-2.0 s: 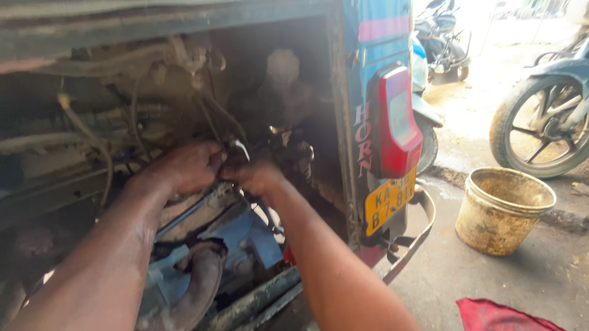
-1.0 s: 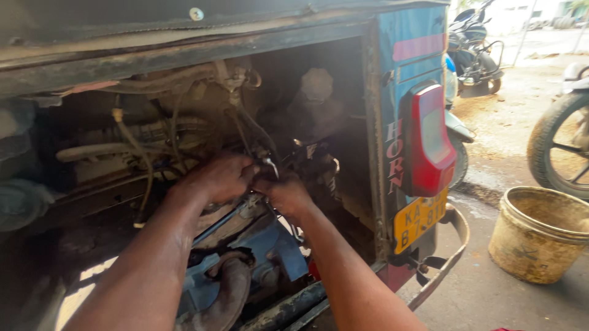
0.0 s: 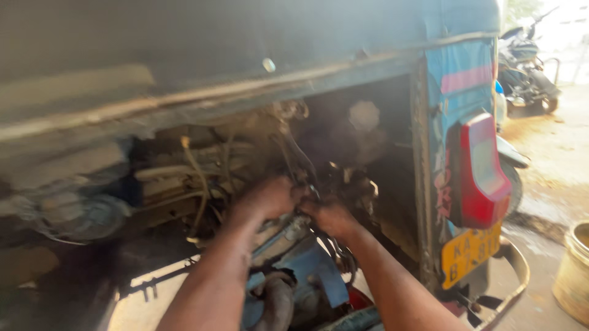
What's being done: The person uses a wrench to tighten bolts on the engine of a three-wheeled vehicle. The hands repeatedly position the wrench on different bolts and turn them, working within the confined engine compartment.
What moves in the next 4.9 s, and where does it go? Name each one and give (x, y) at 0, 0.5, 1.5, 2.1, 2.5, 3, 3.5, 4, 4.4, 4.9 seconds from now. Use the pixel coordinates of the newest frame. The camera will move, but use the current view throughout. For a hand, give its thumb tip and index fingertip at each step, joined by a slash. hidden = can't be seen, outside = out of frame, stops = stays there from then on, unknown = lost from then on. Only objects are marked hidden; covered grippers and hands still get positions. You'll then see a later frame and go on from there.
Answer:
silver offset ring wrench: (324, 219) (325, 210) stops
left hand: (305, 188)/(296, 194) (303, 184)/(299, 185) (305, 187)/(300, 180) (305, 183)/(296, 182) (302, 184)/(301, 172) (301, 182)/(301, 169) (303, 185)/(299, 170) (302, 183)/(301, 173) (302, 183)/(300, 182) (301, 184)/(302, 167)
right hand: (305, 208)/(299, 204) (302, 202)/(302, 202) (304, 200)/(304, 200) (303, 200)/(299, 194) (300, 200)/(300, 197) (299, 197)/(298, 193) (299, 195)/(299, 185) (297, 198)/(296, 190) (303, 201)/(301, 193) (304, 199)/(305, 191)

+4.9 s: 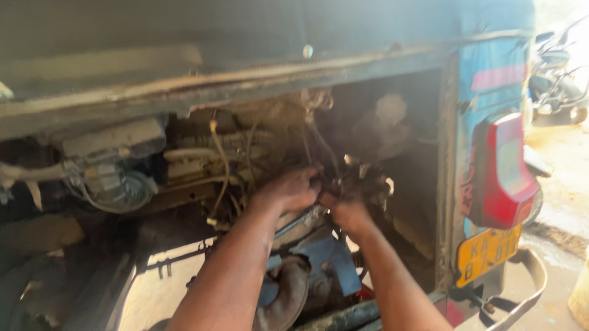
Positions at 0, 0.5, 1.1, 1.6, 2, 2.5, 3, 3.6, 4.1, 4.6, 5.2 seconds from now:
silver offset ring wrench: (341, 210) (339, 207) (347, 213) (381, 174) (313, 193) (356, 175) (298, 199) (361, 185) (306, 197) (298, 205) (369, 186)
metal socket with extension: hidden hidden (304, 179) (310, 187) (307, 180) (310, 188) (305, 185) (310, 185) (309, 185) (310, 191) (313, 189)
left hand: (319, 185)/(320, 168) (320, 186)/(313, 188) (313, 188)/(313, 177) (316, 189)/(316, 184) (314, 190)/(316, 183) (319, 194)/(314, 181) (314, 194)/(315, 189) (317, 196)/(317, 185) (314, 196)/(318, 187) (313, 192)/(325, 188) (319, 197)/(322, 187)
right hand: (321, 198)/(322, 191) (320, 200)/(320, 196) (347, 225)/(338, 217) (379, 166)/(367, 169) (300, 200)/(300, 191) (388, 164)/(377, 164) (289, 212)/(287, 202) (367, 195)/(360, 189) (300, 210)/(301, 200) (269, 226)/(272, 217) (396, 183)/(386, 182)

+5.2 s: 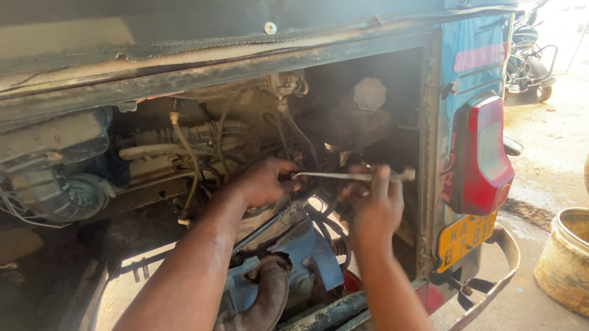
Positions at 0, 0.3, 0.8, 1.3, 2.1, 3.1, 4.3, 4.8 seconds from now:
silver offset ring wrench: (352, 176) (344, 167) (274, 216) (346, 157) (344, 173) (284, 213) (349, 163) (322, 181)
left hand: (301, 190)/(303, 178) (299, 188)/(297, 169) (292, 192)/(296, 189) (302, 179)/(300, 164) (292, 189)/(295, 173) (292, 192)/(297, 187) (300, 187)/(300, 180) (301, 178)/(299, 164)
right hand: (381, 171)/(370, 170) (373, 158)/(361, 157) (247, 249)/(245, 231) (363, 161)/(357, 151) (352, 174)/(336, 176) (264, 229)/(265, 226) (343, 155)/(333, 156) (303, 192)/(300, 184)

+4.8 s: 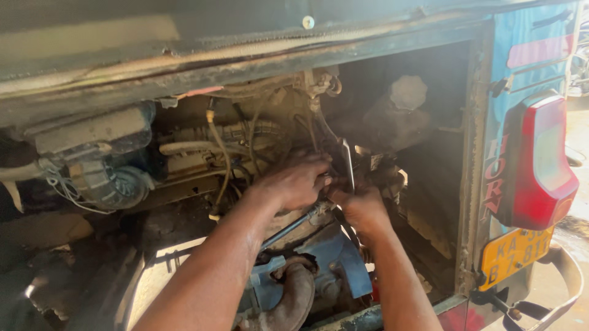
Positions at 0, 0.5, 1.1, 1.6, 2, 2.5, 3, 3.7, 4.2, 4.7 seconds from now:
metal socket with extension: hidden hidden hidden hidden hidden hidden hidden (300, 158) (209, 195) (230, 195)
left hand: (329, 179)/(328, 164) (332, 174)/(328, 167) (329, 174)/(327, 170) (338, 169)/(324, 164) (336, 170)/(324, 173) (339, 171)/(331, 167) (336, 174)/(334, 166) (300, 143)/(295, 140) (207, 192)/(199, 180) (235, 189)/(227, 177)
right hand: (331, 193)/(329, 184) (325, 187)/(324, 176) (325, 184)/(326, 175) (323, 181)/(332, 159) (321, 187)/(330, 162) (325, 181)/(331, 159) (325, 182)/(329, 162) (323, 183)/(331, 170) (336, 185)/(336, 188) (340, 184)/(342, 181)

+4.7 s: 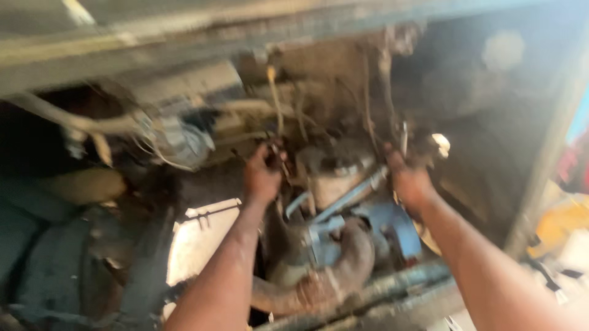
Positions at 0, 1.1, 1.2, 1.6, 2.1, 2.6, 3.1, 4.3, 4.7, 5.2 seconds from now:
silver offset ring wrench: (404, 156) (396, 153) (391, 153) (339, 119) (319, 156) (326, 152) (323, 146) (322, 148) (323, 149) (327, 145)
right hand: (391, 156)/(388, 153) (386, 175)/(378, 148) (379, 164)/(376, 158) (322, 135)/(336, 121) (306, 153)/(313, 143) (308, 148)/(316, 143) (309, 147)/(318, 137) (312, 149)/(318, 142) (313, 150)/(319, 142) (317, 130)/(327, 141)

